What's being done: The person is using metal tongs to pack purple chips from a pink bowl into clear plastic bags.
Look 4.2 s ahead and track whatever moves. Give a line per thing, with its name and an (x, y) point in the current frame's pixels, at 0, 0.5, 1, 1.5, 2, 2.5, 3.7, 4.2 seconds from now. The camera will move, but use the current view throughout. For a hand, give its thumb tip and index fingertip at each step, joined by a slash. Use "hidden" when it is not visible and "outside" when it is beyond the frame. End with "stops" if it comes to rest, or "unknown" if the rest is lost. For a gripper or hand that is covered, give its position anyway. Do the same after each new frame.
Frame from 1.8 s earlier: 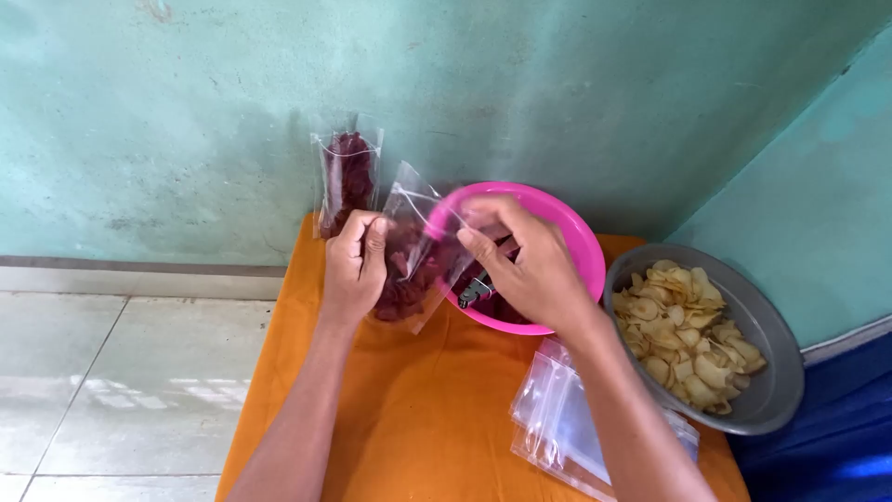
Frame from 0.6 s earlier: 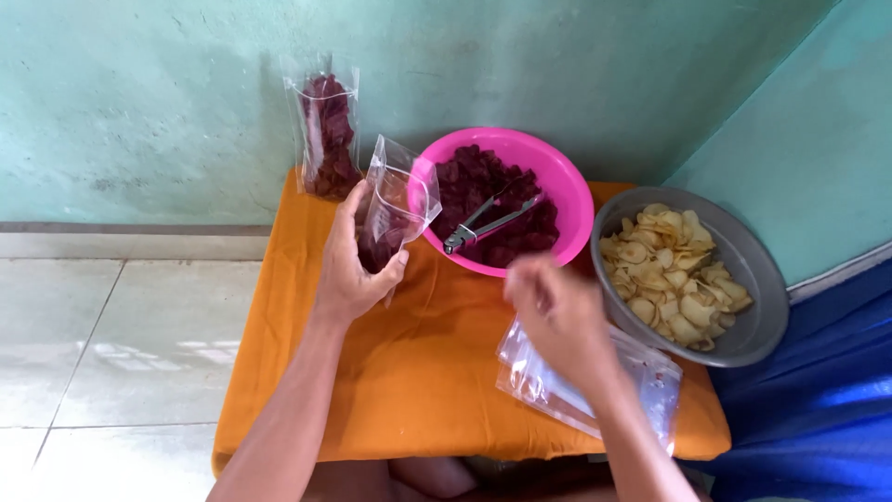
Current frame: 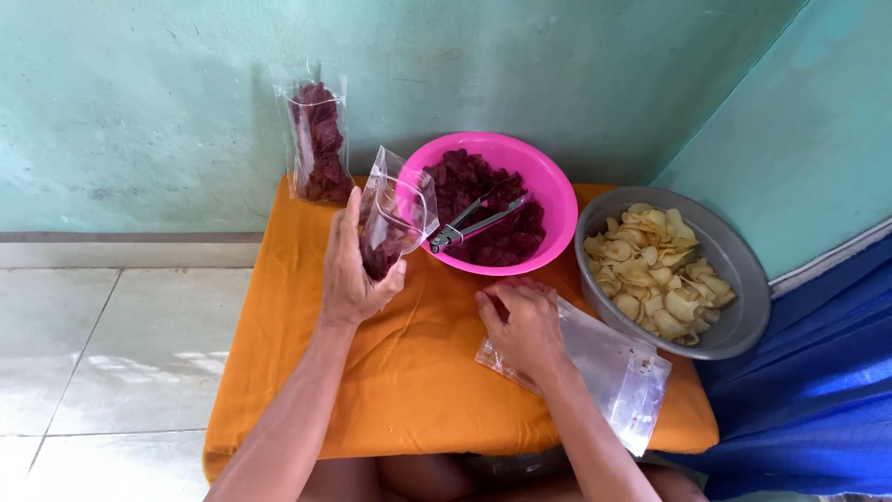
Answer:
partly filled clear bag of purple chips: (392, 219) (387, 216) (396, 226) (414, 230) (377, 212) (379, 208) (403, 214) (405, 219)
metal tongs: (471, 223) (471, 223) (471, 223) (471, 223) (458, 230) (525, 130) (571, 173) (541, 156)
left hand: (410, 264)/(361, 189) (407, 264)/(352, 189) (410, 274)/(362, 199) (424, 285)/(371, 200) (396, 253)/(334, 183) (394, 252)/(334, 180) (407, 260)/(361, 182) (413, 268)/(364, 189)
right hand: (474, 297)/(483, 298) (476, 295)/(484, 298) (477, 295)/(484, 299) (487, 279)/(493, 311) (489, 237)/(460, 203) (501, 148)/(534, 122) (552, 175)/(581, 163) (570, 126)/(586, 140)

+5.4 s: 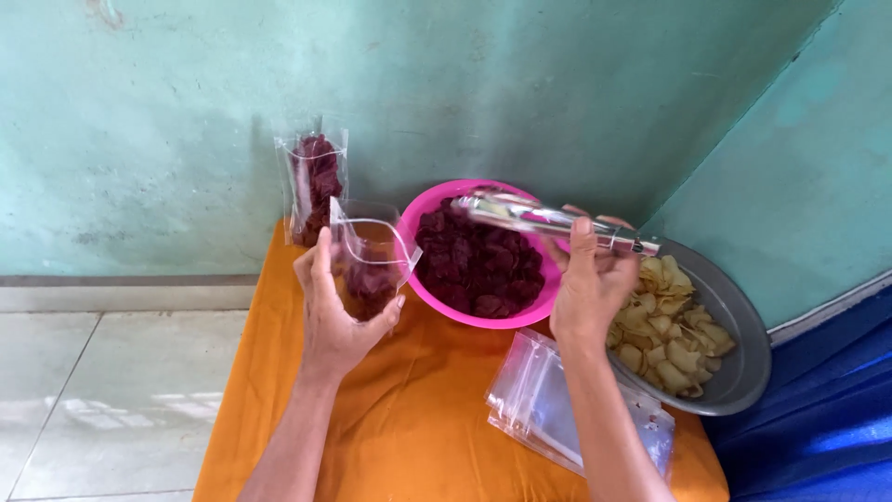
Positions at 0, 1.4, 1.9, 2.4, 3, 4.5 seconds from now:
metal tongs: (555, 223) (556, 212) (559, 221) (571, 215) (569, 220) (517, 240)
left hand: (402, 301)/(327, 230) (360, 283)/(340, 230) (375, 286)/(358, 237) (376, 286)/(361, 236) (376, 286)/(361, 239) (384, 274)/(358, 231)
right hand: (585, 214)/(601, 215) (569, 202)/(594, 198) (562, 207)/(593, 204) (565, 200)/(588, 198) (571, 204)/(591, 202) (519, 220)/(544, 209)

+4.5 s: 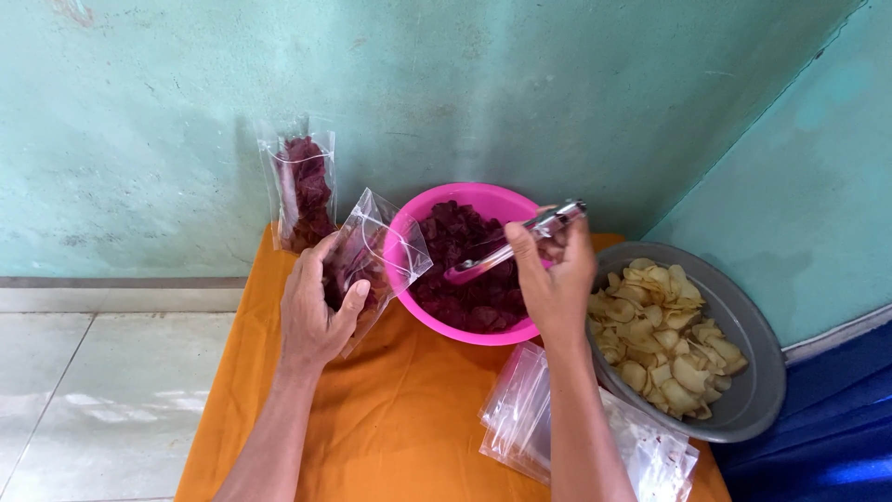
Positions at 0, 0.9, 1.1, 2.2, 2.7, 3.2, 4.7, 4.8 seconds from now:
metal tongs: (513, 245) (535, 236) (515, 240) (517, 239) (523, 238) (520, 235) (470, 174) (459, 169)
right hand: (516, 225)/(542, 213) (568, 213)/(575, 213) (528, 217)/(548, 210) (532, 210)/(551, 219) (534, 211)/(552, 214) (536, 211)/(558, 211) (472, 137)/(517, 116) (444, 146)/(480, 110)

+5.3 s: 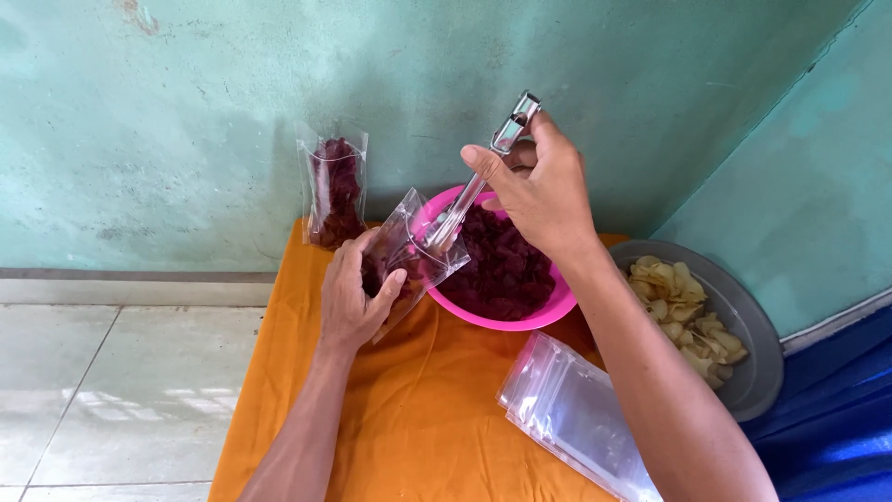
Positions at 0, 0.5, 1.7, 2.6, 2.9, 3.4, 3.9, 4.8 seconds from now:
metal tongs: (482, 174) (465, 177) (574, 207) (528, 181) (485, 181) (492, 175) (468, 190) (578, 215)
left hand: (406, 272)/(382, 233) (411, 279)/(386, 233) (432, 315)/(384, 227) (429, 295)/(374, 218) (428, 288)/(370, 216) (431, 289)/(377, 220) (431, 287)/(380, 220) (424, 288)/(378, 221)
right hand: (467, 145)/(503, 137) (442, 157)/(481, 149) (567, 191)/(595, 182) (535, 149)/(567, 149) (473, 153)/(513, 140) (486, 141)/(516, 138) (460, 167)/(490, 165) (587, 193)/(619, 188)

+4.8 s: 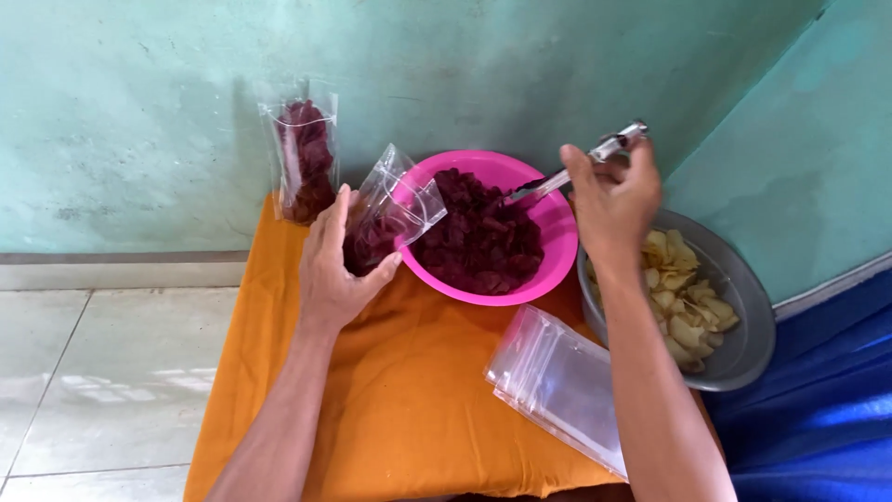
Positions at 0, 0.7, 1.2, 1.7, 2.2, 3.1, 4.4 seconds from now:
partly filled clear bag of purple chips: (387, 213) (387, 215) (387, 217) (389, 220) (387, 221) (404, 229) (400, 232)
metal tongs: (566, 173) (576, 158) (462, 145) (477, 150) (514, 137) (452, 115) (487, 139)
left hand: (403, 257)/(348, 186) (402, 259)/(349, 187) (395, 264)/(350, 185) (402, 269)/(354, 188) (403, 266)/(349, 188) (406, 272)/(363, 197) (417, 273)/(359, 193)
right hand: (575, 148)/(610, 142) (600, 129)/(626, 130) (445, 161)/(476, 118) (463, 171)/(491, 123) (522, 128)/(558, 100) (434, 97)/(453, 70) (479, 92)/(524, 89)

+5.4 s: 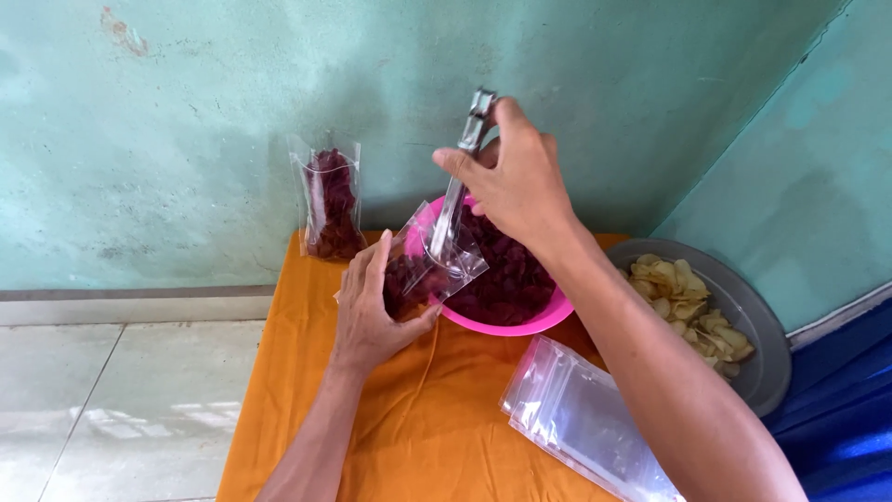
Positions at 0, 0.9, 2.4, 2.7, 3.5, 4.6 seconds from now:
partly filled clear bag of purple chips: (425, 268) (413, 259) (409, 253) (404, 252) (404, 259) (415, 261)
metal tongs: (460, 179) (489, 196) (564, 174) (525, 175) (591, 214) (498, 195)
left hand: (441, 306)/(390, 233) (433, 302)/(375, 228) (425, 297)/(371, 226) (420, 294)/(366, 225) (423, 302)/(366, 232) (435, 304)/(376, 230)
right hand: (434, 143)/(478, 127) (499, 173)/(534, 161) (603, 143)/(640, 146) (556, 152)/(593, 147) (588, 196)/(625, 199) (504, 175)/(544, 166)

